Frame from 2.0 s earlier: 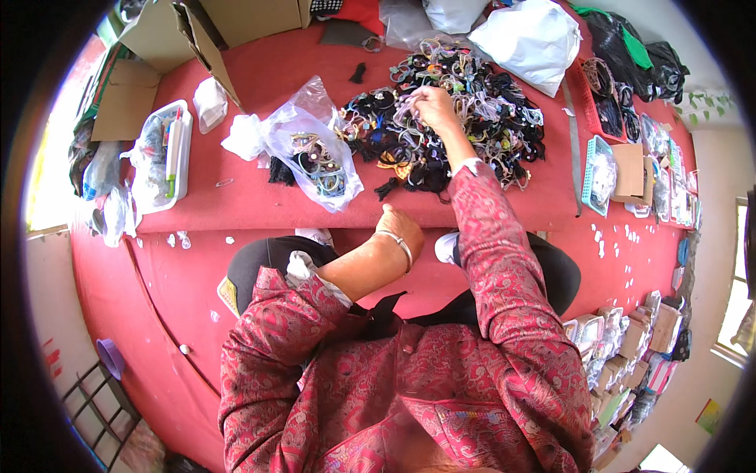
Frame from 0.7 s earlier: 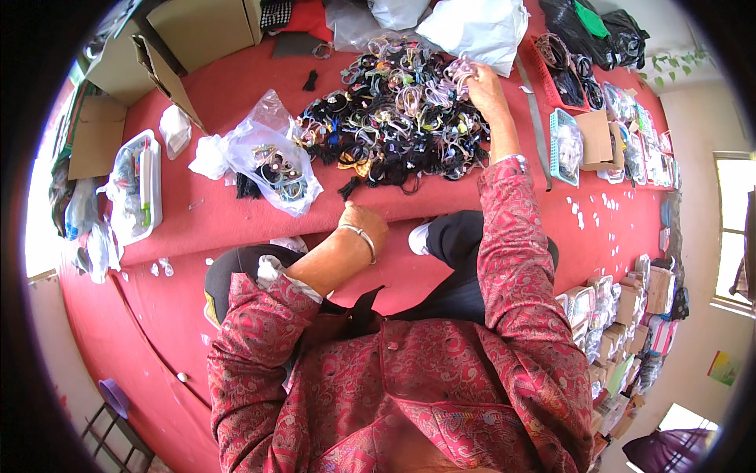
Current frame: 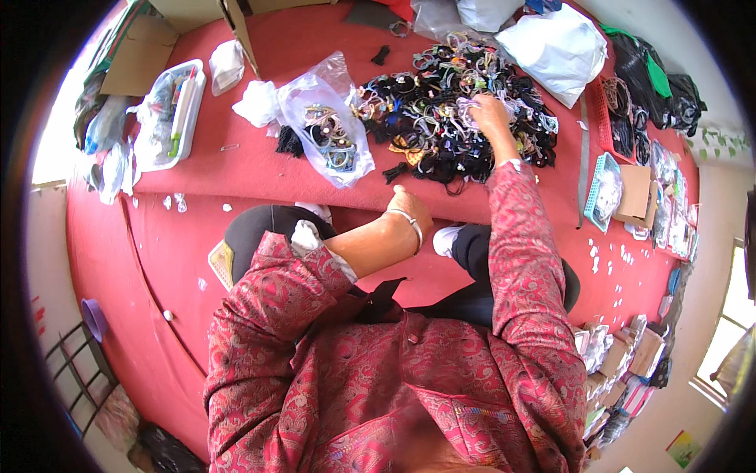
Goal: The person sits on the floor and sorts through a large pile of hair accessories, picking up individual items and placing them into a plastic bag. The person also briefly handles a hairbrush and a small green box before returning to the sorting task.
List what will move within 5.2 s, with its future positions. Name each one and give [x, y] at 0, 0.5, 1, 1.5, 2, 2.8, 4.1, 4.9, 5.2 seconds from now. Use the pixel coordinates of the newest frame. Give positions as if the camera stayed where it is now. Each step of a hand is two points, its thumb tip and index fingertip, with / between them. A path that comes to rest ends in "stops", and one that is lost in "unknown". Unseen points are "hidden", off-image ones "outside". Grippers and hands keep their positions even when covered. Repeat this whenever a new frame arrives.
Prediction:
translucent plastic bag: [327, 130] [327, 130] [327, 130] [327, 130] [327, 130] [327, 130] [327, 130] [327, 130] [320, 151]
bunch of pink hair ties: [468, 112] [538, 99] [497, 103] [513, 115] [457, 125] [534, 103] [334, 132] hidden hidden
left hand: [413, 231]/[410, 223] [408, 225]/[406, 219] [404, 226]/[404, 219] [407, 225]/[405, 218] [403, 225]/[403, 218] [403, 222]/[400, 219] [395, 226]/[402, 218] [323, 103]/[327, 48] [311, 77]/[313, 79]
right hand: [472, 107]/[475, 102] [544, 94]/[535, 85] [499, 103]/[503, 101] [518, 115]/[514, 116] [468, 126]/[465, 119] [540, 93]/[531, 90] [345, 127]/[347, 122] [391, 172]/[384, 146] [361, 129]/[358, 131]

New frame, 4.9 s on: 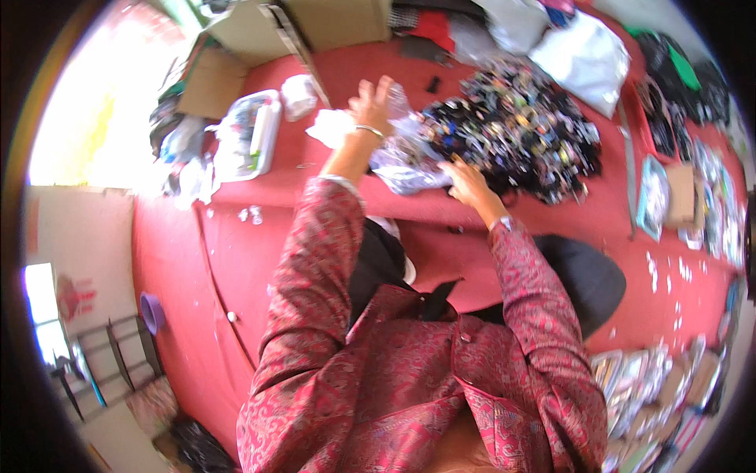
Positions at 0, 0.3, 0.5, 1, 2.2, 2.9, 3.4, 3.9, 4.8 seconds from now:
translucent plastic bag: [410, 158] [384, 158] [381, 149] [426, 143] [426, 161] stops
bunch of beige hair ties with green charms: hidden hidden hidden hidden hidden [506, 130] [526, 126] [489, 131] [488, 149]
left hand: [387, 126]/[385, 80] [375, 105]/[377, 106] [365, 90]/[364, 89] [395, 98]/[389, 97] [374, 80]/[374, 64] [443, 103]/[445, 98] [441, 102]/[440, 99] [440, 106]/[441, 102] [447, 108]/[443, 105]
right hand: [451, 188]/[443, 165] [420, 146]/[418, 148] [403, 127]/[397, 135] [402, 131]/[403, 142] [519, 129]/[519, 132] [509, 130]/[506, 129] [527, 125]/[521, 128] [497, 128]/[497, 128] [496, 152]/[496, 151]

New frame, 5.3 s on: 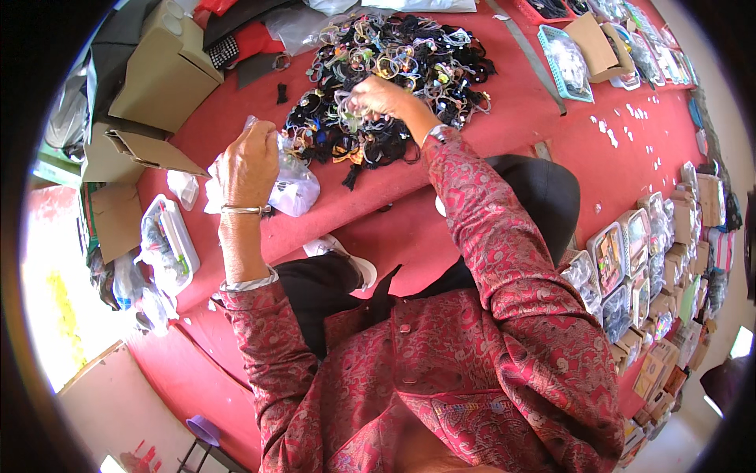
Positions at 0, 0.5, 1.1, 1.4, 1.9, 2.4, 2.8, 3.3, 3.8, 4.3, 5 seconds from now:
bunch of beige hair ties with green charms: [351, 111] [352, 116] [385, 85] [376, 91] [366, 106] [354, 101] [326, 92] [318, 94] [322, 92] [348, 83] [340, 117]
black hair tie: hidden hidden hidden hidden hidden hidden hidden hidden hidden [284, 94] [295, 111]
left hand: [271, 132]/[269, 129] [273, 133]/[272, 128] [272, 132]/[271, 128] [271, 133]/[268, 132] [268, 134]/[266, 129] [278, 132]/[275, 112] [295, 125]/[303, 123] [285, 110]/[297, 105] [299, 114]/[307, 112] [253, 109]/[266, 108] [275, 106]/[286, 99]
right hand: [355, 102]/[351, 108] [357, 107]/[356, 104] [394, 80]/[389, 84] [378, 88]/[371, 93] [367, 100]/[360, 98] [347, 90]/[337, 97] [314, 81]/[306, 85] [317, 79]/[305, 83] [327, 76]/[307, 71] [328, 61]/[316, 61] [316, 103]/[306, 101]

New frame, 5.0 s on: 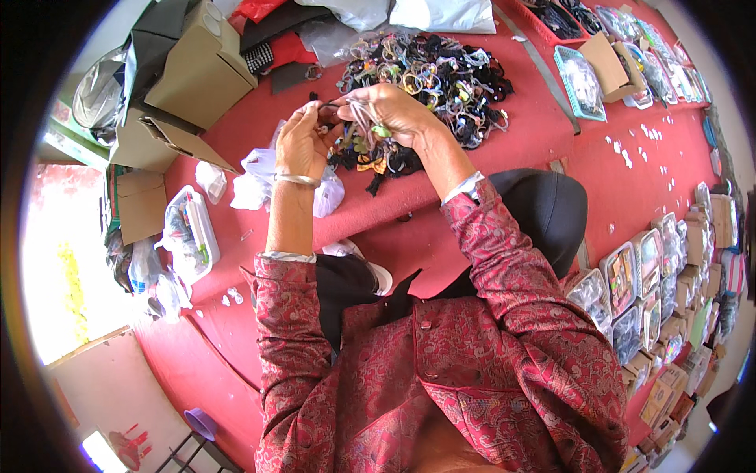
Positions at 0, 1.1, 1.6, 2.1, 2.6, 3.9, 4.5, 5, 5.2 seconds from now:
bunch of beige hair ties with green charms: [369, 122] [410, 93] [358, 103] [349, 106] [301, 117] [271, 119] [307, 118] [321, 120] [316, 123]
lavender-grey hair ties: hidden hidden hidden hidden hidden [387, 95] [324, 111] [316, 97] [305, 105]
left hand: [310, 107]/[320, 102] [352, 82]/[362, 80] [363, 107]/[374, 107] [333, 107]/[346, 105] [287, 112]/[304, 115] [247, 119]/[262, 127] [290, 114]/[308, 116] [299, 108]/[323, 108] [305, 113]/[320, 110]
right hand: [349, 108]/[339, 105] [398, 78]/[392, 81] [361, 94]/[366, 93] [354, 94]/[356, 103] [308, 108]/[315, 115] [379, 88]/[380, 90] [326, 106]/[333, 108] [323, 108]/[329, 96] [309, 110]/[310, 92]

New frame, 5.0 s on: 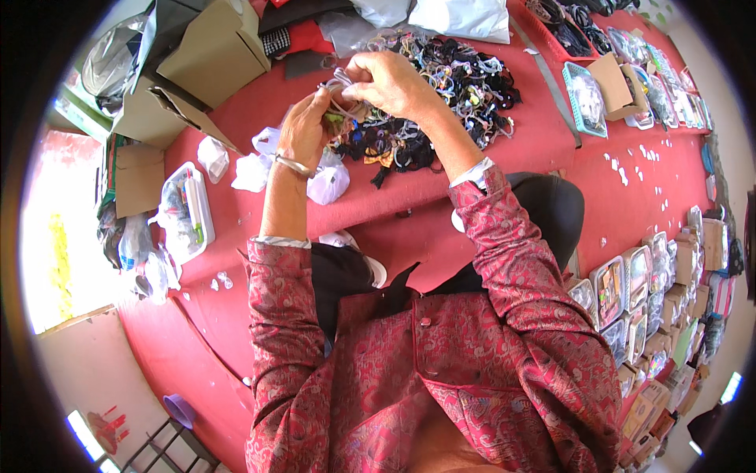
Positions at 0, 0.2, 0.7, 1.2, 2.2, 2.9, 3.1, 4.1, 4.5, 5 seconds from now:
translucent plastic bag: [326, 179] [326, 179] [326, 179] [313, 176] [307, 169] [319, 163] [318, 168] [294, 158] [300, 155] [301, 152]
bunch of beige hair ties with green charms: [344, 104] [338, 106] [302, 116] [293, 147] hidden hidden hidden hidden hidden hidden
lavender-grey hair ties: [341, 80] [330, 88] [303, 98] [289, 128] hidden hidden hidden hidden hidden hidden
left hand: [324, 90]/[346, 93] [329, 94]/[343, 94] [277, 107]/[291, 108] [275, 179]/[277, 174] [278, 185]/[280, 180] [277, 165]/[286, 135] [271, 171]/[279, 140] [243, 153]/[244, 148] [236, 158]/[232, 150] [254, 171]/[244, 160]
right hand: [348, 92]/[354, 82] [335, 93]/[336, 75] [306, 112]/[309, 114] [293, 139]/[290, 144] [308, 161]/[310, 167] [321, 153]/[317, 151] [319, 178]/[318, 172] [262, 131]/[258, 128] [274, 133]/[266, 133] [285, 127]/[278, 125]

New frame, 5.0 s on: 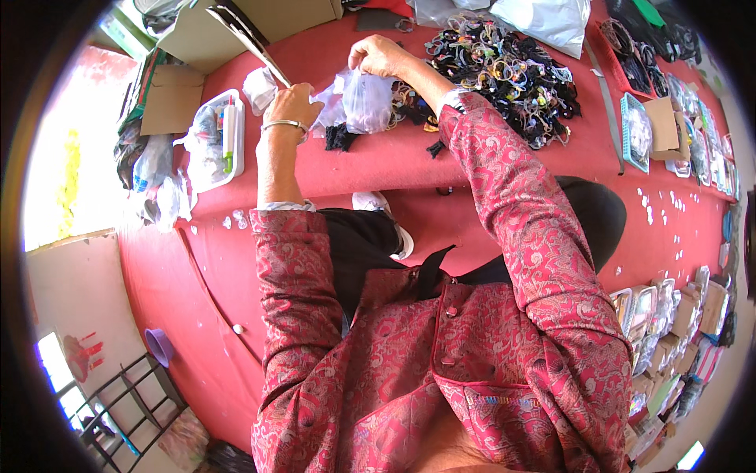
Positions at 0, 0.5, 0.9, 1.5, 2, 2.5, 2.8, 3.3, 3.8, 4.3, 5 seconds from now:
left hand: [316, 104]/[307, 92] [309, 101]/[300, 95] [314, 108]/[307, 106] [344, 139]/[355, 108] [356, 187]/[346, 178] [465, 260]/[466, 244] [428, 275]/[425, 269] [312, 335]/[314, 342] [305, 350]/[304, 354] [322, 322]/[332, 322] [314, 307]/[319, 303]
right hand: [359, 70]/[351, 66] [374, 67]/[363, 68] [379, 78]/[371, 66] [619, 140]/[613, 140] unknown

